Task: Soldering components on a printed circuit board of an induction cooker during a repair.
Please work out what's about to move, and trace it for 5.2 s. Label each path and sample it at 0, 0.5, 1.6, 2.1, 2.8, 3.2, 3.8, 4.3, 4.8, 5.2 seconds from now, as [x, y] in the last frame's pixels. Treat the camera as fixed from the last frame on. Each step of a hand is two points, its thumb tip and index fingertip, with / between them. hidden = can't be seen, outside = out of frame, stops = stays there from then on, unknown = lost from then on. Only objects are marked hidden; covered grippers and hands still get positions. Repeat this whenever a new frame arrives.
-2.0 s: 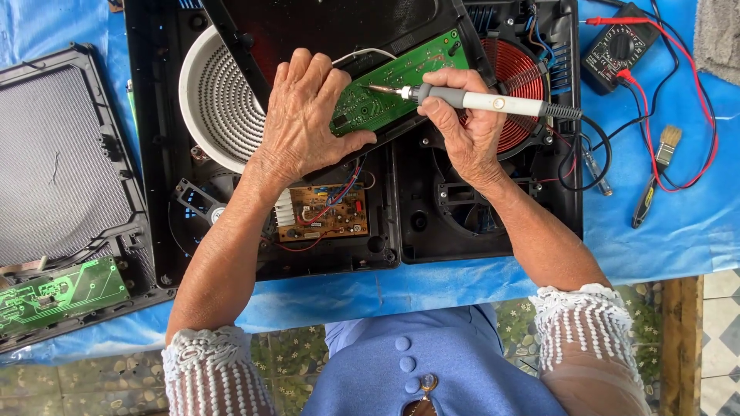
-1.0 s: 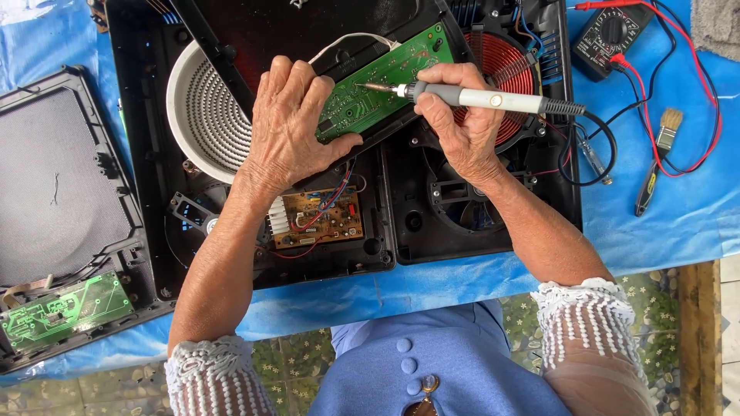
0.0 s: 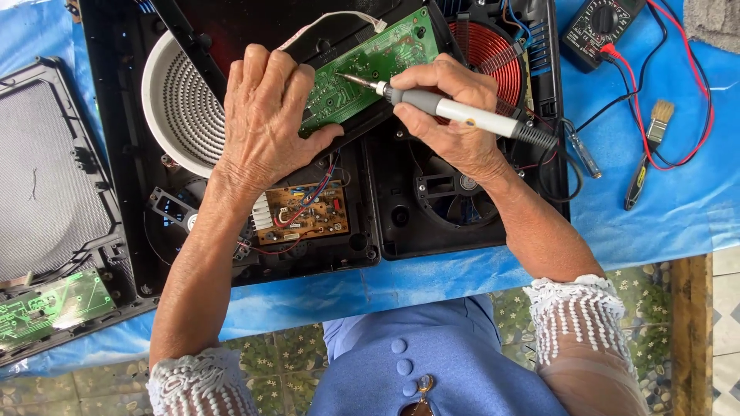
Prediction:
white and grey soldering iron: [451, 110] [488, 87] [474, 89] [470, 96] [468, 96] [463, 100] [464, 100] [464, 101] [460, 108] [454, 110]
right hand: [394, 106]/[396, 83] [431, 77]/[432, 56] [421, 81]/[425, 57] [418, 87]/[420, 63] [416, 88]/[419, 65] [412, 93]/[414, 67] [413, 93]/[415, 67] [413, 90]/[416, 67] [409, 96]/[412, 72] [403, 100]/[409, 75]

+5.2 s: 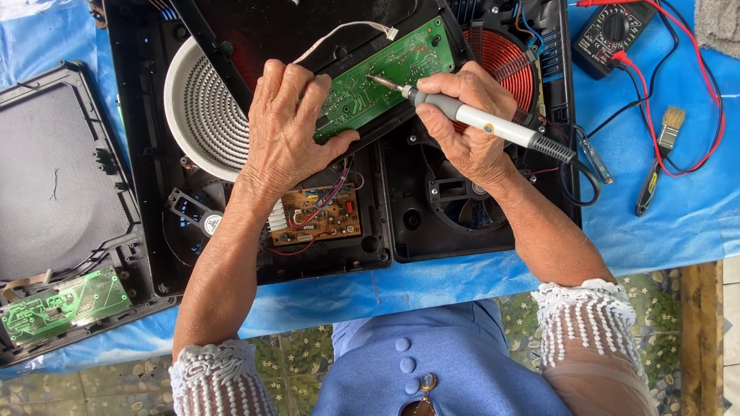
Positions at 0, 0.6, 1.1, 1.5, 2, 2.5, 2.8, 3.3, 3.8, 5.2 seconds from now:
white and grey soldering iron: [469, 116] [466, 119] [466, 120] [465, 121] [464, 117] [455, 138] [457, 135] [461, 135] stops
right hand: [420, 105]/[425, 81] [416, 109]/[420, 86] [416, 110]/[420, 89] [414, 111]/[419, 89] [416, 108]/[420, 89] [403, 120]/[413, 108] [409, 114]/[419, 109] [416, 109]/[423, 106] stops

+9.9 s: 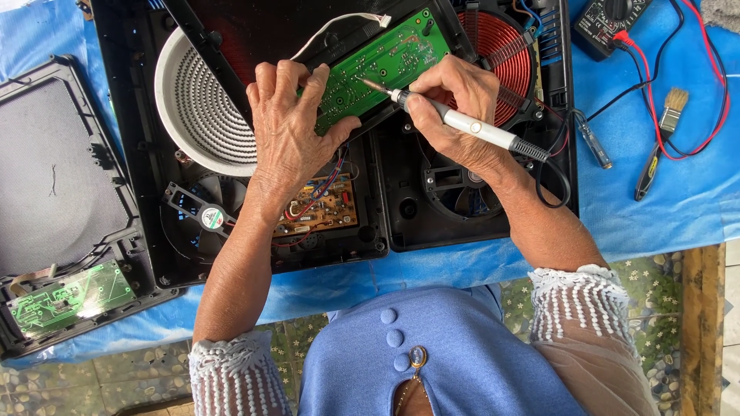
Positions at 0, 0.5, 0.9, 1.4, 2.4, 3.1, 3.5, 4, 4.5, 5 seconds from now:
white and grey soldering iron: [456, 119] [456, 121] [451, 123] [459, 119] [466, 116] [465, 118] [464, 118] [464, 117] [488, 102] [479, 105]
right hand: [411, 94]/[417, 96] [412, 94]/[417, 97] [407, 96]/[413, 98] [417, 88]/[423, 92] [426, 83]/[430, 85] [423, 86]/[428, 86] [425, 85]/[430, 89] [424, 84]/[429, 85] [452, 64]/[454, 77] [442, 69]/[445, 78]

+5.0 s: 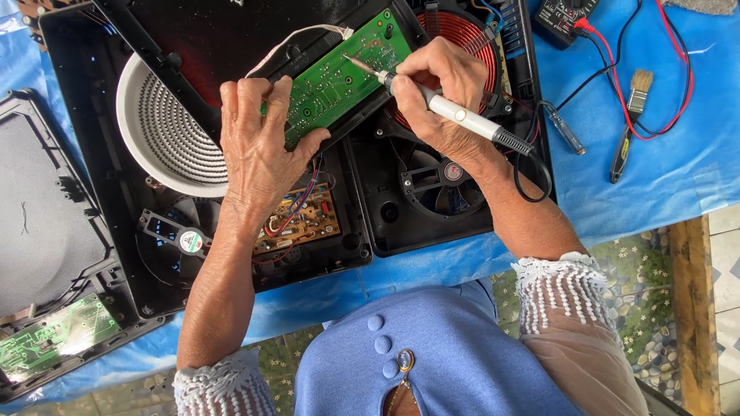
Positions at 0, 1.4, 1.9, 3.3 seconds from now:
white and grey soldering iron: [442, 106] [433, 121] [431, 123] [444, 113]
right hand: [400, 73]/[405, 82] [390, 93]/[396, 94] [387, 96]/[393, 97] [403, 78]/[411, 87]

